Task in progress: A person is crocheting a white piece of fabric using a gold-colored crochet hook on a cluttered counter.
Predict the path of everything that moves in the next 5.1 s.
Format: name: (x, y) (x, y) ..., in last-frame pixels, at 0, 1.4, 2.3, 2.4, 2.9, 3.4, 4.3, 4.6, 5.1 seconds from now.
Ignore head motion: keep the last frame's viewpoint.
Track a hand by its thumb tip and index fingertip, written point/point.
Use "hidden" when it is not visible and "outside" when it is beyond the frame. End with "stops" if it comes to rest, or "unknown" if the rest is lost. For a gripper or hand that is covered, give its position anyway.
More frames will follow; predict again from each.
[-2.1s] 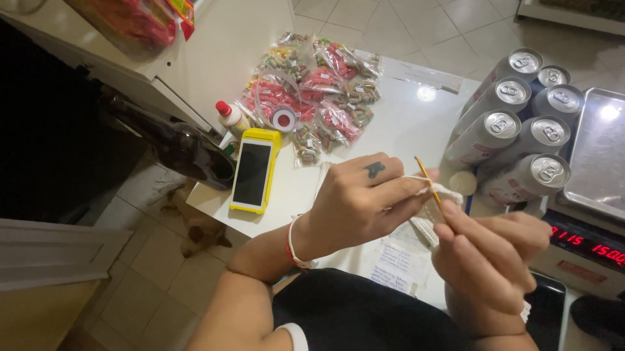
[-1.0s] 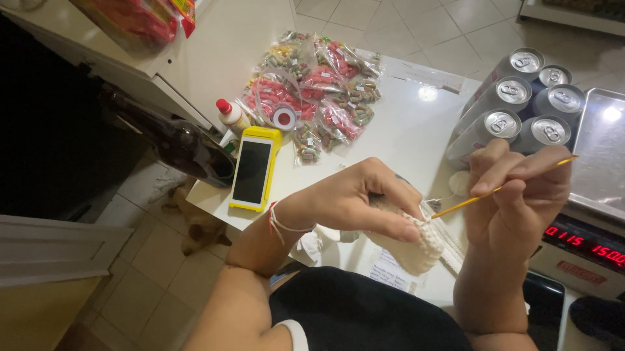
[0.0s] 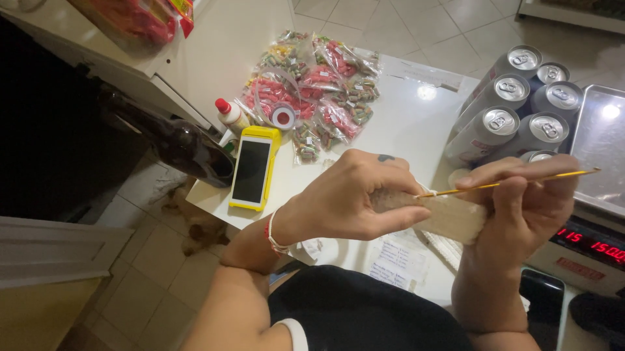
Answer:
gold crochet hook: (503, 183) (513, 194) (444, 199) (455, 203) (494, 194) (486, 181) (544, 184) (552, 201) (445, 203)
white crocheted fabric strip: (439, 215) (439, 212) (430, 210) (441, 214) (429, 226) (400, 239) (485, 219) (483, 227) (431, 213)
left hand: (426, 216)/(425, 203) (420, 206)/(429, 201) (430, 195)/(438, 178) (431, 211)/(447, 183) (423, 222)/(432, 218) (410, 225)/(415, 229) (462, 211)/(452, 205) (457, 215)/(457, 209) (434, 208)/(439, 195)
right hand: (516, 178)/(515, 177) (531, 195)/(541, 190) (450, 219)/(470, 237) (475, 222)/(512, 227) (525, 190)/(535, 183) (503, 175)/(503, 176) (557, 173)/(553, 180) (554, 181)/(585, 193) (448, 223)/(459, 234)

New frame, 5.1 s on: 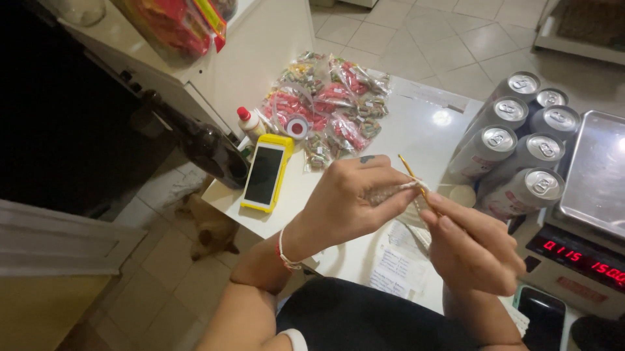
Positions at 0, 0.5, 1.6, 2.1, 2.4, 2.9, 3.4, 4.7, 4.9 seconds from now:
gold crochet hook: (426, 195) (487, 192) (428, 205) (492, 208) (461, 202) (482, 207) (458, 228) (494, 221) (481, 209)
white crocheted fabric strip: (412, 201) (419, 208) (426, 211) (408, 254) (403, 256) (402, 217) (416, 213) (417, 227) (415, 234)
left hand: (415, 196)/(420, 186) (410, 203)/(417, 194) (413, 207)/(427, 182) (410, 251)/(416, 247) (407, 249)/(410, 247) (421, 227)/(419, 215) (422, 216)/(415, 209) (413, 222)/(416, 211) (413, 229)/(413, 221)
right hand: (428, 213)/(437, 222) (496, 189)/(507, 195) (444, 218)/(466, 213) (503, 203)/(514, 201) (474, 187)/(480, 191) (502, 203)/(516, 201) (520, 256)/(522, 252) (507, 218)/(530, 221) (496, 198)/(512, 206)

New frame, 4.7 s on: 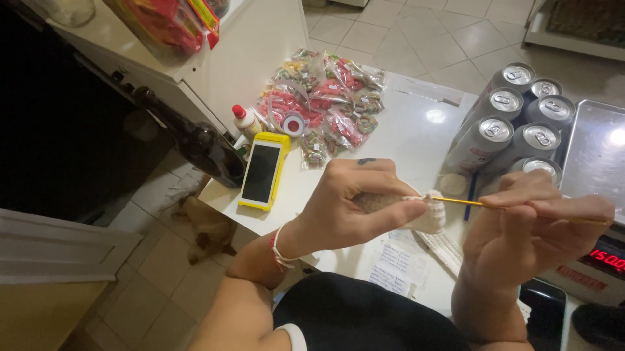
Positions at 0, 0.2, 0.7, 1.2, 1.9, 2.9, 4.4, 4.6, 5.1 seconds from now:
gold crochet hook: (503, 207) (489, 195) (487, 209) (440, 210) (504, 214) (492, 197) (516, 208) (497, 195) (431, 198)
white crocheted fabric strip: (425, 214) (422, 222) (442, 213) (446, 220) (409, 264) (430, 230) (451, 230) (448, 231) (429, 215)
left hand: (421, 210)/(423, 199) (421, 217)/(420, 209) (431, 216)/(434, 196) (433, 224)/(445, 193) (419, 261)/(412, 258) (422, 231)/(420, 223) (422, 218)/(428, 214) (419, 216)/(424, 214) (423, 199)/(418, 190)
right hand: (517, 202)/(541, 205) (504, 183)/(520, 191) (499, 203)/(523, 210) (460, 238)/(476, 249) (518, 207)/(527, 205) (510, 188)/(504, 190) (545, 200)/(541, 205) (516, 178)/(517, 195) (447, 235)/(468, 241)

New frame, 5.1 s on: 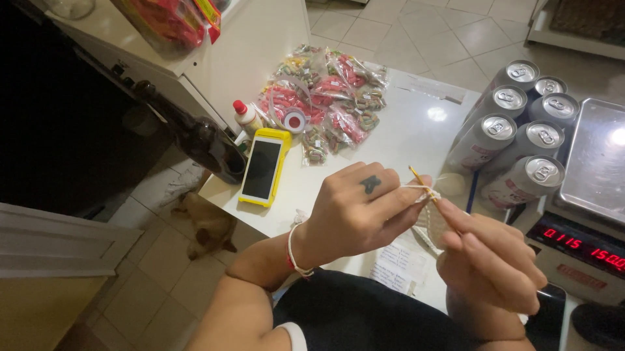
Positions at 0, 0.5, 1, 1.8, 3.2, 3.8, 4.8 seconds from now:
gold crochet hook: (434, 198) (499, 211) (489, 201) (501, 198) (476, 198) (445, 214) (446, 191)
white crocheted fabric strip: (432, 214) (441, 234) (399, 250) (432, 226) (442, 227) (439, 232) (411, 235)
left hand: (426, 199)/(421, 190) (428, 236)/(436, 220) (407, 238)/(410, 236) (419, 223)/(417, 208) (411, 210)/(421, 199) (419, 222)/(432, 193) (407, 232)/(414, 226)
right hand: (449, 236)/(471, 241) (520, 214)/(527, 207) (508, 192)/(506, 194) (515, 191)/(512, 194) (491, 186)/(498, 198) (463, 219)/(474, 223) (461, 177)/(461, 190)

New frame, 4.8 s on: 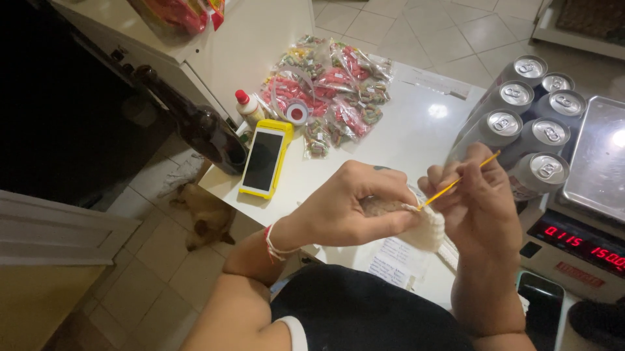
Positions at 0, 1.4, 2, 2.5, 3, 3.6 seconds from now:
gold crochet hook: (457, 181) (428, 191) (502, 187) (444, 192) (486, 207) (492, 193)
white crocheted fabric strip: (420, 224) (410, 197) (442, 214) (439, 208) (446, 221) (404, 241)
left hand: (416, 221)/(424, 215) (416, 192)/(416, 184) (412, 201)/(419, 196) (414, 177)/(407, 175) (424, 220)/(428, 210) (410, 238)/(407, 236)
right hand: (473, 167)/(472, 180) (434, 207)/(446, 211) (522, 172)/(526, 180) (471, 209)/(487, 218) (490, 204)/(518, 203) (504, 193)/(513, 185)

